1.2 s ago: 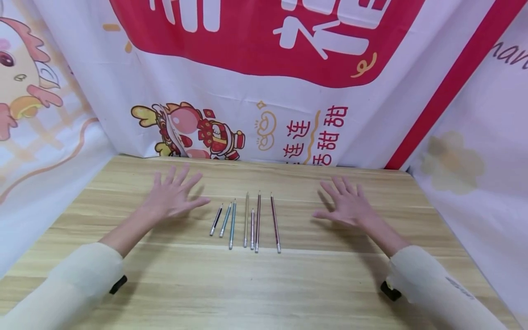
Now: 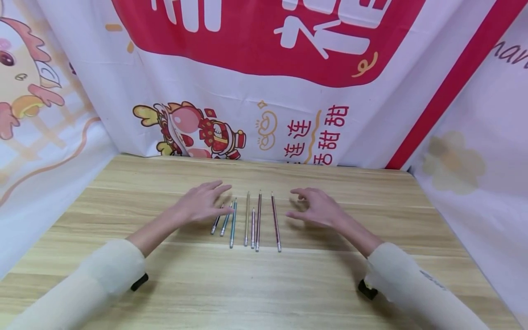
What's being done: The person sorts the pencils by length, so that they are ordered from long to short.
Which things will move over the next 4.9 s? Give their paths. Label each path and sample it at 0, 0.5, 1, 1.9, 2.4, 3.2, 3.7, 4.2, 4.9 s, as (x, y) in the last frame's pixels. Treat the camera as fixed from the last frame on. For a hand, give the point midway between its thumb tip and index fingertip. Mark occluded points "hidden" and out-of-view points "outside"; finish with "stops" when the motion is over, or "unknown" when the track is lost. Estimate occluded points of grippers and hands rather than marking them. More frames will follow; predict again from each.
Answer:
long dark red pencil: (276, 222) (276, 222) (276, 222) (282, 219) (286, 220) (299, 215) (309, 212) (317, 213) (325, 213)
left hand: (228, 196) (238, 198) (247, 200) (256, 204) (261, 207) (264, 210) (264, 209) (263, 208) (268, 206)
right hand: (285, 201) (273, 207) (268, 214) (273, 212) (277, 212) (289, 205) (299, 203) (308, 203) (317, 205)

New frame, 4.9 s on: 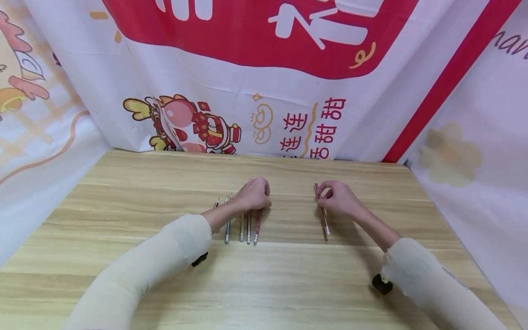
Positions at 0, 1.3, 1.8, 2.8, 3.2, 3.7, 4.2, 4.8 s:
long red pencil: (261, 214) (289, 217) (299, 218) (312, 215) (315, 215) stops
left hand: (263, 202) (291, 197) (300, 198) (309, 197) (311, 197) stops

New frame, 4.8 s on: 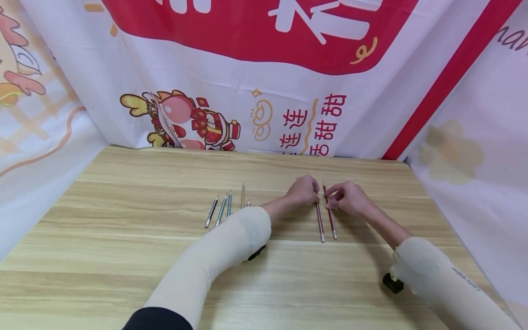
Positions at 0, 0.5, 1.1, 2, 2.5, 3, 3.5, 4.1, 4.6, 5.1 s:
left hand: (314, 197) (309, 195) (295, 191) (264, 183) (251, 187) (239, 187) (228, 184) (225, 187) (226, 191) (228, 197)
right hand: (321, 200) (321, 201) (320, 201) (315, 194) (301, 193) (287, 193) (266, 193) (246, 196) (237, 198) (233, 200)

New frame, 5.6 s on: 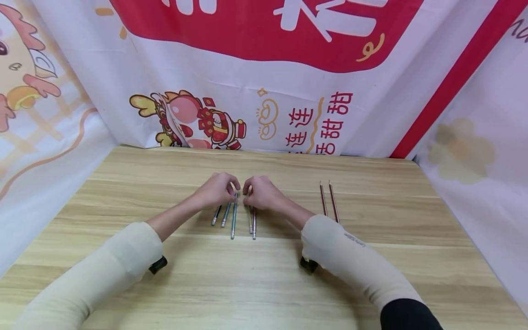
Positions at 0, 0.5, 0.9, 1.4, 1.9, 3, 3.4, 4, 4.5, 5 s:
yellow pencil: (250, 208) (252, 206) (259, 203) (272, 200) (284, 201) (307, 204) (309, 207) (312, 212) stops
longer blue pencil: (234, 215) (234, 216) (235, 215) (237, 215) (236, 214) (239, 209) (244, 207) (253, 203) (265, 204) (280, 203)
short red pencil: (255, 220) (258, 220) (266, 219) (275, 220) (281, 219) stops
left hand: (234, 196) (235, 198) (235, 202) (238, 203) (235, 202) (243, 198) (247, 194) (256, 190) (268, 190) (281, 188)
right hand: (241, 198) (241, 197) (249, 190) (260, 189) (273, 189) (297, 192) (301, 195) (304, 199) (306, 201) (308, 203)

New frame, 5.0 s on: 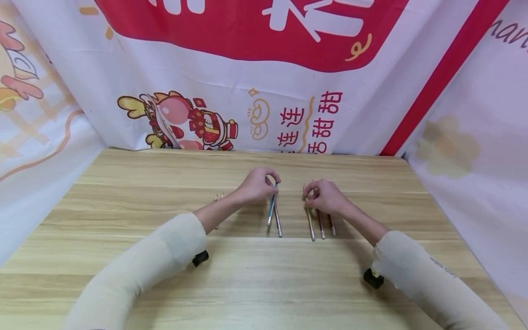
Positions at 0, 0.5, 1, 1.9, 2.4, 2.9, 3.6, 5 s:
yellow pencil: (309, 213) (310, 212) (310, 212) (310, 212) (310, 212) (309, 212) (311, 224) (311, 224)
longer blue pencil: (273, 203) (283, 203) (289, 205) (297, 213) (299, 215) (299, 215) (299, 221) (299, 221)
left hand: (274, 188) (283, 188) (289, 191) (295, 200) (294, 202) (293, 202) (262, 184) (219, 197)
right hand: (301, 202) (301, 202) (301, 202) (301, 202) (301, 202) (301, 202) (297, 195) (267, 211)

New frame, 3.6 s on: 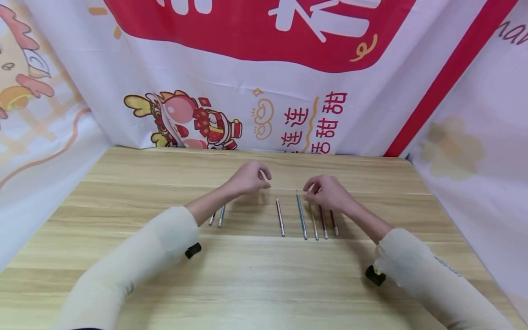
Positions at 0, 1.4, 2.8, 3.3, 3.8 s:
left hand: (266, 184) (223, 195) (228, 203) stops
right hand: (301, 195) (270, 211) (269, 209) (271, 207) (277, 204)

